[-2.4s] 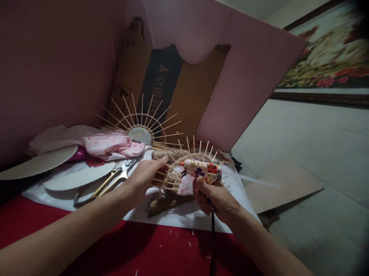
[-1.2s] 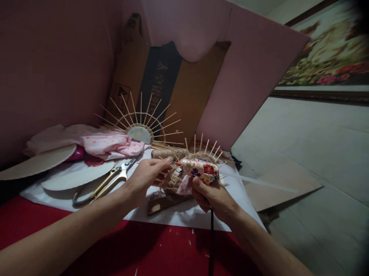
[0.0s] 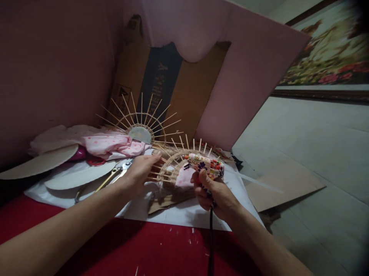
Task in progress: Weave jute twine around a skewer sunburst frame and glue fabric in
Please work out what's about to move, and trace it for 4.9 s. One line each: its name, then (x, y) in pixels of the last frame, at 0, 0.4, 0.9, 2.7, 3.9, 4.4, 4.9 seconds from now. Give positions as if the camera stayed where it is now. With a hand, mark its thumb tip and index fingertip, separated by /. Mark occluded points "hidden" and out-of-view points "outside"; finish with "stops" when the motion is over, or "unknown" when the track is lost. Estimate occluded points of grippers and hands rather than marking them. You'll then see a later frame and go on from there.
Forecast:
floral hot glue gun: (205, 169) (202, 171) (201, 173) (205, 171) (196, 180) (197, 178) (194, 177)
left hand: (165, 153)/(168, 164) (162, 152)/(156, 153) (174, 166)/(180, 164) (152, 151)/(150, 153) (152, 139)/(173, 140) (152, 139)/(170, 141) (153, 139)/(170, 142)
right hand: (202, 169)/(194, 182) (201, 171)/(190, 187) (202, 173)/(189, 190) (206, 170)/(193, 187) (191, 184)/(197, 204) (192, 186)/(194, 199) (190, 184)/(185, 192)

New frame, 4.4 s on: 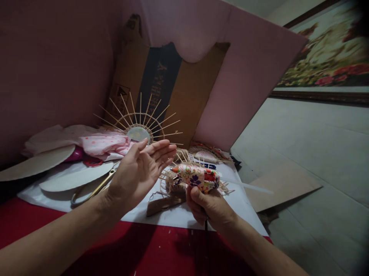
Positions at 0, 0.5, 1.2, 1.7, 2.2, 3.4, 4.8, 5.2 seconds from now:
floral hot glue gun: (197, 179) (193, 178) (188, 182) (180, 191) hidden (204, 171) (201, 171) (204, 172)
skewer sunburst frame with pink fabric center: (183, 175) (183, 175) (183, 175) (183, 175) (183, 175) (192, 181) (185, 179) (186, 179)
left hand: (151, 139)/(169, 141) (152, 139)/(170, 142) (202, 230)/(228, 212) (201, 242)/(216, 221) (162, 154)/(159, 146) (176, 172)/(176, 169) (174, 165)/(175, 167) (175, 164)/(175, 167)
right hand: (192, 187)/(193, 201) (190, 185)/(184, 193) (186, 191)/(185, 184) (180, 199)/(176, 198) unknown

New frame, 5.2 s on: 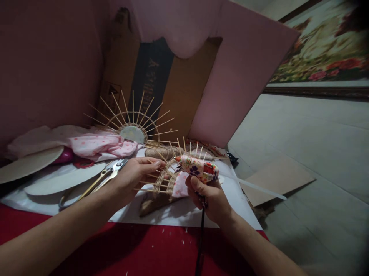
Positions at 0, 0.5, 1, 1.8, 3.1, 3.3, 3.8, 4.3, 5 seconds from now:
right hand: (190, 176)/(192, 184) (189, 178)/(185, 184) (192, 176)/(185, 176) (188, 177)/(182, 176) (184, 183)/(185, 188) (187, 180)/(194, 197) (186, 181)/(180, 186) (187, 178)/(190, 195) (184, 181)/(190, 195)

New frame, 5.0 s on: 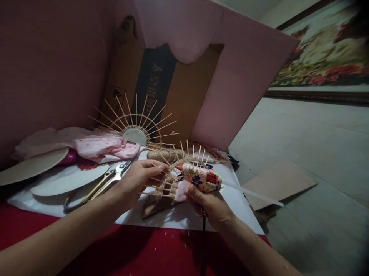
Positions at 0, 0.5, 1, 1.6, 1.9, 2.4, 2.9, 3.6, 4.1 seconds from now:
floral hot glue gun: (199, 179) (202, 178) (196, 181) (194, 160) (197, 152) (196, 155) (196, 153) (195, 151) (194, 149)
left hand: (169, 167)/(170, 170) (168, 167)/(169, 170) (168, 167)/(168, 169) (167, 164)/(166, 167) stops
right hand: (188, 184)/(192, 197) (191, 191)/(186, 194) (184, 190)/(183, 182) (188, 165)/(186, 175) (209, 142)/(186, 157) (203, 147)/(186, 168) (200, 153)/(188, 155) (200, 150)/(189, 161) (196, 167)/(189, 157)

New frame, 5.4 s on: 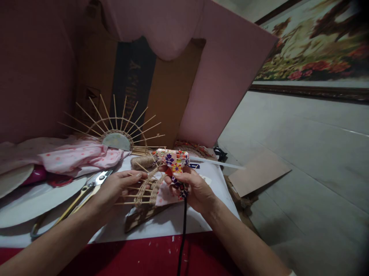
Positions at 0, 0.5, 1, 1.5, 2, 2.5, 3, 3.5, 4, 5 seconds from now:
floral hot glue gun: (174, 163) (178, 166) (177, 169) (173, 177) (170, 180) (170, 181) (172, 178) stops
right hand: (175, 174)/(166, 167) (178, 170)/(170, 175) (175, 174)/(170, 175) (171, 179)/(171, 189) (169, 183)/(171, 193) (167, 184)/(170, 196) (172, 178)/(173, 195) (170, 182)/(176, 196) (181, 170)/(169, 181) (175, 176)/(173, 188)

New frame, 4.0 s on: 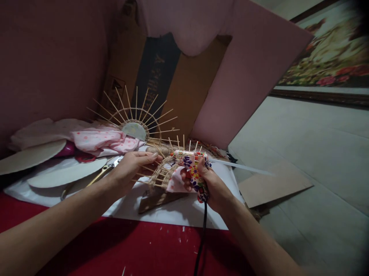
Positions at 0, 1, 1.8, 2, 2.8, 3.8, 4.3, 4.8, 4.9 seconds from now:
right hand: (200, 158)/(185, 170) (194, 163)/(188, 177) (192, 163)/(189, 174) (193, 163)/(190, 173) (190, 166)/(188, 177) (191, 164)/(188, 174) (192, 164)/(189, 173) (186, 169)/(188, 178) (188, 168)/(189, 176)

